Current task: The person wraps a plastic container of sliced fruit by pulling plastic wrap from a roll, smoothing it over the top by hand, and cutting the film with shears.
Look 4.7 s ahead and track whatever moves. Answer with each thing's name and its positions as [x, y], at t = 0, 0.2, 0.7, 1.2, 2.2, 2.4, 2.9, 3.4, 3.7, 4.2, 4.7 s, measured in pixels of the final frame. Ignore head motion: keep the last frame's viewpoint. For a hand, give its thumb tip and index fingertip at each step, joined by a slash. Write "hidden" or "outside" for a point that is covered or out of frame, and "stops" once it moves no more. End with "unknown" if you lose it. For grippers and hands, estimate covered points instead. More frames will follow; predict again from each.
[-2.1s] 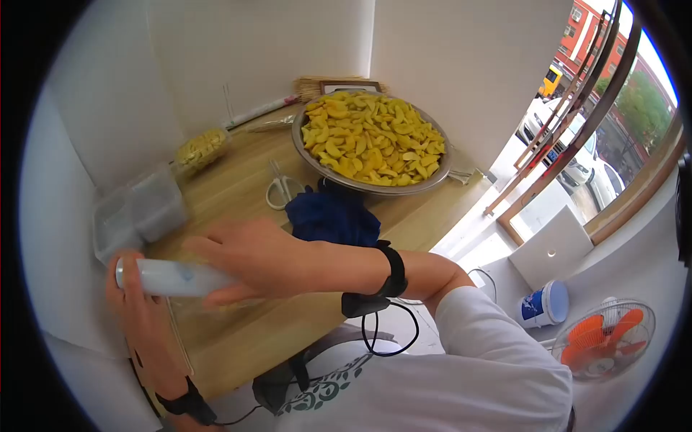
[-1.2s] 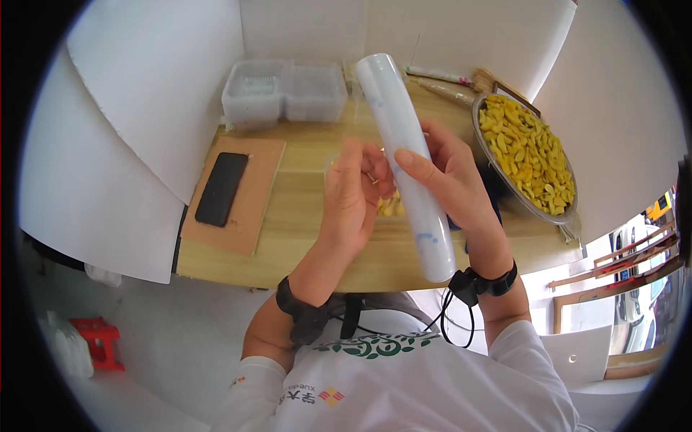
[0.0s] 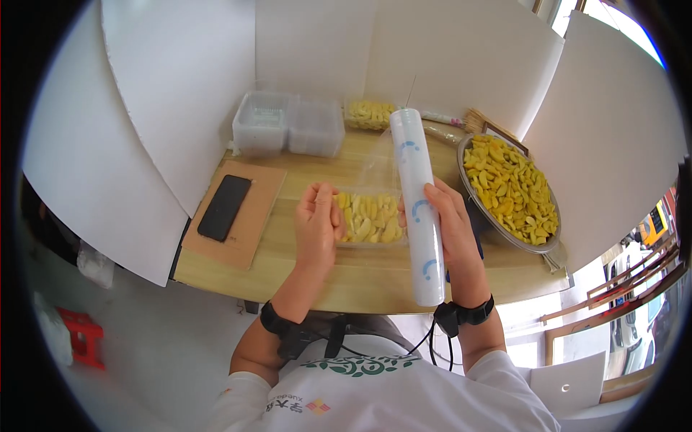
white roll of plastic wrap: [419, 205] [426, 207] [416, 217] [401, 217] [406, 207] [405, 206] [404, 203] [409, 199] [412, 190] [400, 181] [407, 158]
left hand: [331, 184]/[340, 196] [326, 182]/[350, 195] [324, 157]/[370, 169] [319, 158]/[328, 171] [319, 156]/[323, 160] [318, 156]/[324, 157] [327, 150]/[334, 157] [325, 148]/[327, 158] [317, 150]/[314, 160] [298, 153]/[296, 160] [288, 156]/[293, 155]
right hand: [427, 187]/[407, 180] [438, 187]/[411, 180] [437, 192]/[393, 184] [399, 215]/[384, 190] [412, 196]/[394, 187] [414, 192]/[397, 181] [414, 188]/[396, 177] [421, 181]/[401, 175] [421, 170]/[400, 168] [411, 158]/[388, 156] [414, 126]/[394, 131]

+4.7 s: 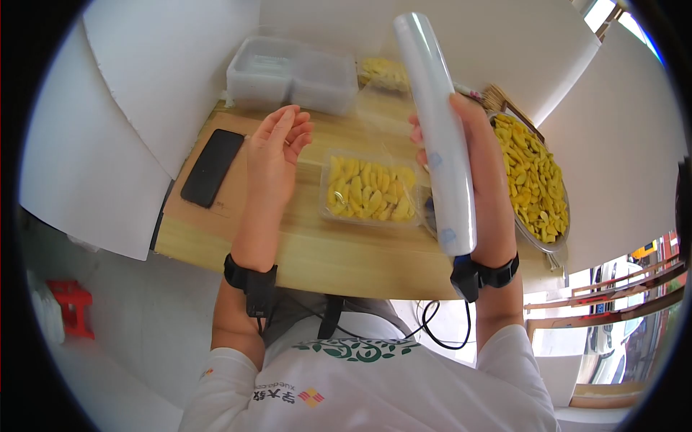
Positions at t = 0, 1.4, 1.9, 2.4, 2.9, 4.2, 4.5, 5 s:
white roll of plastic wrap: [444, 132] [428, 142] [441, 166] [475, 179] [455, 177] [417, 165] [409, 158] [429, 156]
left hand: [291, 111]/[297, 109] [334, 152]/[340, 172] [334, 182]/[346, 200] [319, 189]/[339, 211] [348, 148]/[423, 165] [330, 122]/[344, 123] [318, 133]/[334, 141] [237, 175]/[228, 158]
right hand: [463, 95]/[431, 96] [454, 117]/[424, 113] [469, 136]/[435, 129] [503, 144]/[464, 144] [480, 131]/[424, 139] [408, 143]/[402, 140] [399, 137]/[396, 130] [425, 150]/[417, 133]

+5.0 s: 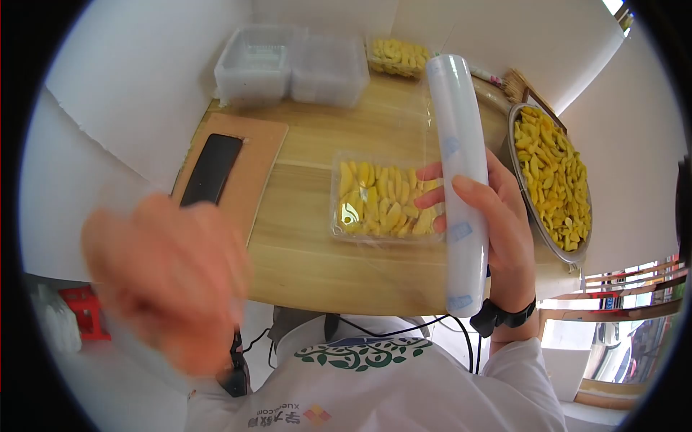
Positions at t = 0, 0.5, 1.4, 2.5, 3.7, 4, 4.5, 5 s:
white roll of plastic wrap: [463, 181] [500, 204] [494, 184] [443, 164] [445, 169] [451, 170] [458, 175] [467, 194]
left hand: [209, 334]/[190, 288] outside/[143, 407] [297, 155]/[305, 62] [343, 138]/[358, 143] [325, 143]/[341, 142] [321, 143]/[335, 141] [323, 143]/[337, 139] [334, 142]/[349, 144]
right hand: [461, 178]/[446, 147] [505, 203]/[485, 163] [503, 166]/[473, 141] [442, 147]/[431, 134] [435, 167]/[431, 149] [448, 160]/[439, 147] [461, 161]/[444, 152] [459, 187]/[453, 168]

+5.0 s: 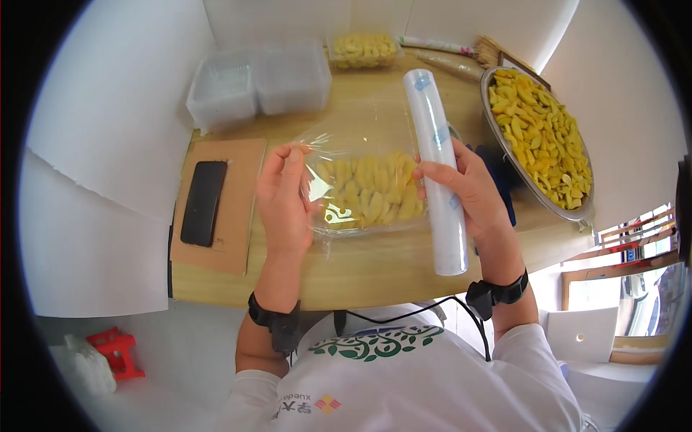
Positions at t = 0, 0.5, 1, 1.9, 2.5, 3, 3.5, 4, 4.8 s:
white roll of plastic wrap: [439, 171] [462, 218] [439, 275] [456, 295] [413, 183] [399, 161] [394, 154] [371, 167] [363, 170]
left hand: [297, 148]/[312, 147] [291, 218]/[309, 207] [248, 289]/[263, 278] [277, 289]/[294, 282] [243, 176]/[255, 174] [239, 168]/[251, 166] [234, 171]/[245, 169] [224, 170]/[233, 170] [244, 184]/[246, 190]
right hand: [426, 165]/[421, 148] [454, 229]/[448, 185] [444, 276]/[425, 231] [448, 304]/[446, 261] [411, 171]/[402, 150] [383, 163]/[391, 136] [377, 156]/[387, 130] [358, 160]/[361, 141] [342, 173]/[362, 141]

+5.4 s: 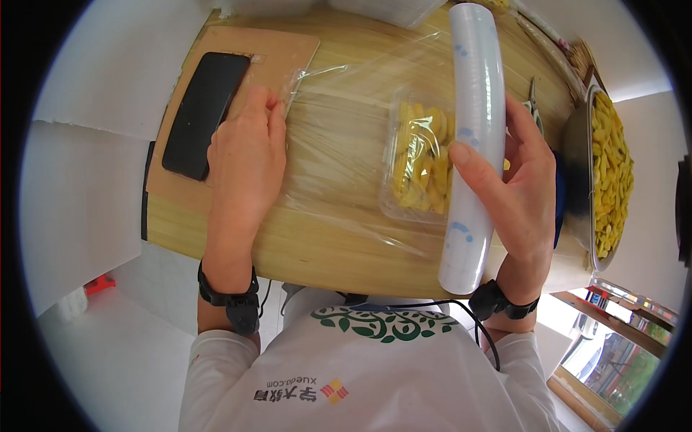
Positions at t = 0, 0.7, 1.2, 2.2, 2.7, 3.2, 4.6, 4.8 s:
white roll of plastic wrap: [478, 148] [480, 146] [489, 153] [485, 157] [479, 154] [486, 176] [476, 159] [479, 162]
left hand: [281, 105]/[274, 106] [274, 101]/[265, 105] [273, 102]/[267, 108] [273, 101]/[268, 104] [278, 104]/[269, 106] [265, 94]/[259, 103] [273, 103]/[265, 104] [274, 101]/[261, 103]
right hand: [454, 148]/[487, 97] [464, 141]/[485, 93] [479, 140]/[490, 100] [476, 144]/[484, 104] [469, 144]/[476, 112] [488, 147]/[475, 126] [468, 142]/[476, 115] [472, 142]/[479, 111]

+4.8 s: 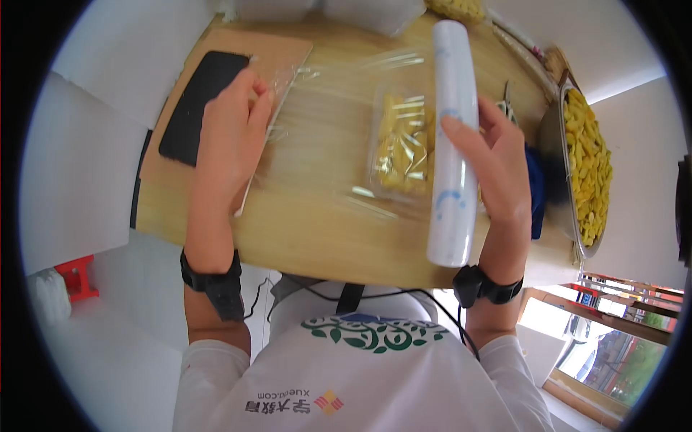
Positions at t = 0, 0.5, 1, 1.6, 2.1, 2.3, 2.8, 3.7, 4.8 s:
left hand: [271, 92]/[259, 94] [272, 95]/[263, 102] [276, 102]/[268, 103] [280, 102]/[273, 104] [283, 101]/[273, 103] [285, 100]/[274, 103] [292, 104]/[273, 107] [285, 104]/[250, 130] [279, 102]/[273, 99]
right hand: [448, 120]/[454, 100] [448, 123]/[455, 100] [453, 119]/[468, 91] [450, 121]/[478, 79] [447, 124]/[477, 78] stops

